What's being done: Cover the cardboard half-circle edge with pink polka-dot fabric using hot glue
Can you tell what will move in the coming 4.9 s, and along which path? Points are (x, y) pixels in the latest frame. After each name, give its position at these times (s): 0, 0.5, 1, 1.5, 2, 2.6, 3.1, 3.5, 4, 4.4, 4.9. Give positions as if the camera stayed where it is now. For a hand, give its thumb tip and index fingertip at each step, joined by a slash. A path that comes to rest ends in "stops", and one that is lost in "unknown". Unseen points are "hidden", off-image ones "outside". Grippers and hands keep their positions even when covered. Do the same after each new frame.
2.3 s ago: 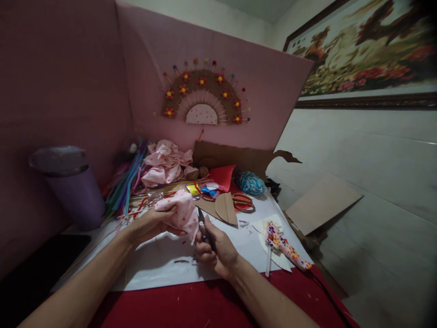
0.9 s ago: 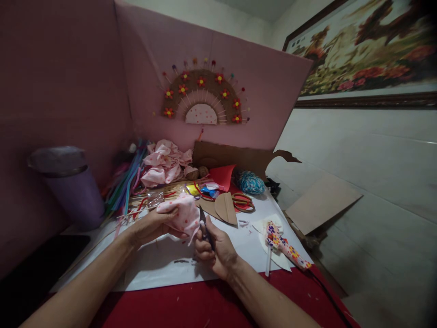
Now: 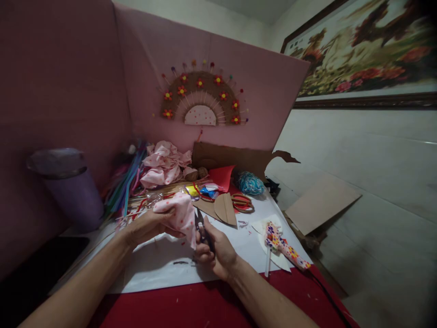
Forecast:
pink polka-dot fabric piece: (182, 215) (184, 220) (185, 221) (183, 214) (185, 214) (177, 225) (179, 225) (177, 223) (177, 224) (177, 224) (179, 227)
black thread snips: (203, 230) (205, 231) (205, 230) (217, 215) (207, 220) (201, 226) (199, 222) (200, 228) (199, 229) (199, 231) (200, 233)
right hand: (204, 215)/(198, 237) (205, 214)/(198, 236) (206, 212)/(201, 235) (208, 214)/(209, 226) (196, 229)/(202, 233) (190, 238)/(198, 240) (197, 223)/(197, 232) (205, 215)/(197, 236) (205, 215)/(196, 239) stops

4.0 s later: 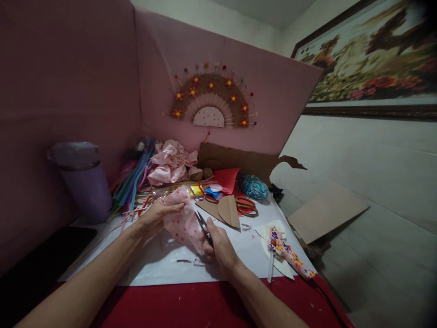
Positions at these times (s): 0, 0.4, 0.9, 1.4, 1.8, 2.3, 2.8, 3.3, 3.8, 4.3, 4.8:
pink polka-dot fabric piece: (183, 221) (183, 222) (185, 225) (188, 225) stops
left hand: (187, 207)/(188, 201) (188, 210)/(190, 205) (192, 215)/(194, 211) (195, 217)/(195, 212) (195, 218)/(196, 212) (194, 218)/(193, 214) (195, 221)/(194, 216) (195, 225)/(194, 222) (192, 227)/(182, 225) (190, 229)/(182, 223) (194, 214)/(193, 219)

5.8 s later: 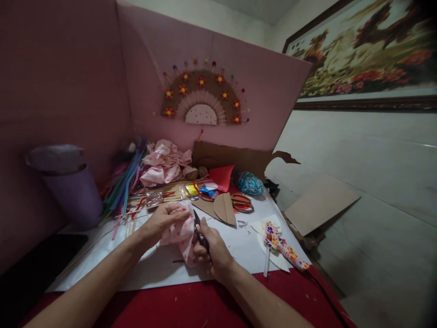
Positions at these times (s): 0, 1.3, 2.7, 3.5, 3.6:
black thread snips: (200, 232) (202, 231) (200, 229) (203, 223) (208, 220)
left hand: (191, 213)/(184, 221) (193, 215)/(189, 221) (194, 220)/(186, 227) (188, 206)/(184, 219) (187, 206)/(190, 212)
right hand: (202, 216)/(194, 239) (204, 215)/(198, 237) (204, 216)/(199, 235) (192, 227)/(196, 233) (196, 224)/(202, 231)

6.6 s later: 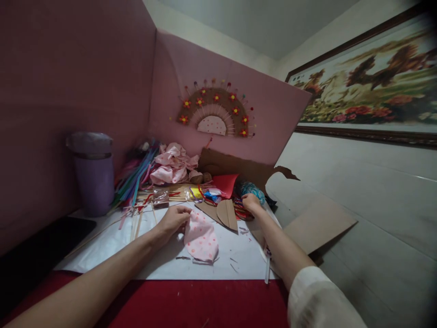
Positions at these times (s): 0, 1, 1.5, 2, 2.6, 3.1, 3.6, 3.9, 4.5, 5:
pink polka-dot fabric piece: (201, 238) (195, 234) (205, 230) (216, 225) (196, 222) (190, 213) (192, 214) (191, 213) (185, 219) (184, 210)
second pink polka-dot fabric piece: hidden hidden (181, 218) (172, 216) (163, 205) stops
cardboard half-circle: (227, 214) (227, 214) (227, 214) (227, 214) (227, 214) (225, 210) (229, 206) (219, 197) (197, 208) (197, 209)
left hand: (194, 218)/(195, 218) (201, 225)/(201, 214) (173, 202)/(176, 196) (178, 190)/(176, 190) (191, 200)/(193, 199) (188, 197)/(192, 193) (186, 195)/(194, 194) (184, 194)/(194, 192) (184, 192)/(196, 195) (199, 205)/(196, 194)
right hand: (242, 190)/(244, 186) (200, 222)/(197, 225) unknown

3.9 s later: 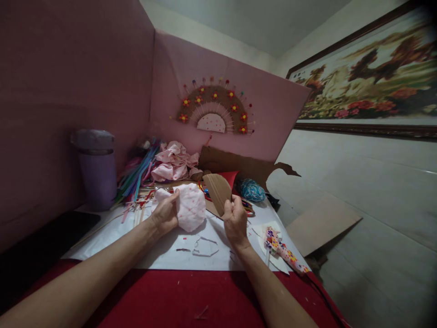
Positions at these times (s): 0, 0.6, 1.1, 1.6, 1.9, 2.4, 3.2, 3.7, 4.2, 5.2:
pink polka-dot fabric piece: (190, 207) (185, 213) (183, 204) (202, 210) (202, 210) (198, 208) (197, 211) (197, 210) (199, 205) (201, 205)
cardboard half-circle: (218, 192) (196, 203) (196, 204) hidden hidden hidden hidden hidden hidden hidden
left hand: (183, 189)/(193, 187) (183, 187)/(195, 190) (197, 198)/(194, 188) (197, 212)/(209, 213) (191, 208)/(207, 204) (172, 189)/(175, 181) (183, 190)/(177, 194) (182, 192)/(176, 196) (179, 195)/(176, 194) (185, 196)/(179, 193)
right hand: (228, 200)/(225, 198) (203, 211)/(204, 212) (200, 214)/(200, 213) (219, 198)/(203, 203) (206, 212)/(204, 204) (209, 214)/(207, 208) (206, 218)/(204, 212) (208, 215)/(206, 210) (213, 211)/(213, 209) (215, 210)/(215, 208)

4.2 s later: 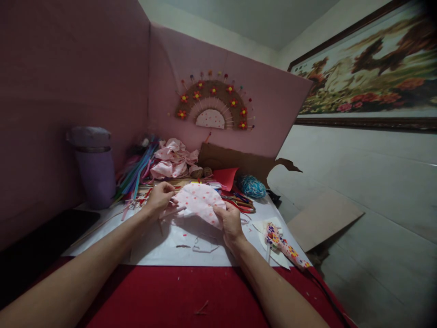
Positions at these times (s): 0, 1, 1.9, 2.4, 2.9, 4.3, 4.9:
pink polka-dot fabric piece: (199, 202) (201, 202) (203, 209) (200, 193) (186, 198) (190, 202) (204, 198)
cardboard half-circle: hidden hidden hidden (207, 201) (187, 196) (191, 201) (205, 201)
left hand: (178, 192)/(176, 191) (184, 193)/(178, 191) (201, 211)/(215, 203) (200, 200)/(208, 190) (187, 187)/(191, 185) (190, 189)/(196, 187) (186, 179)/(201, 183)
right hand: (213, 208)/(213, 206) (215, 207)/(215, 205) (207, 210)/(207, 206) (222, 199)/(215, 201) (202, 209)/(197, 222) (195, 214)/(197, 225) (222, 198)/(224, 198)

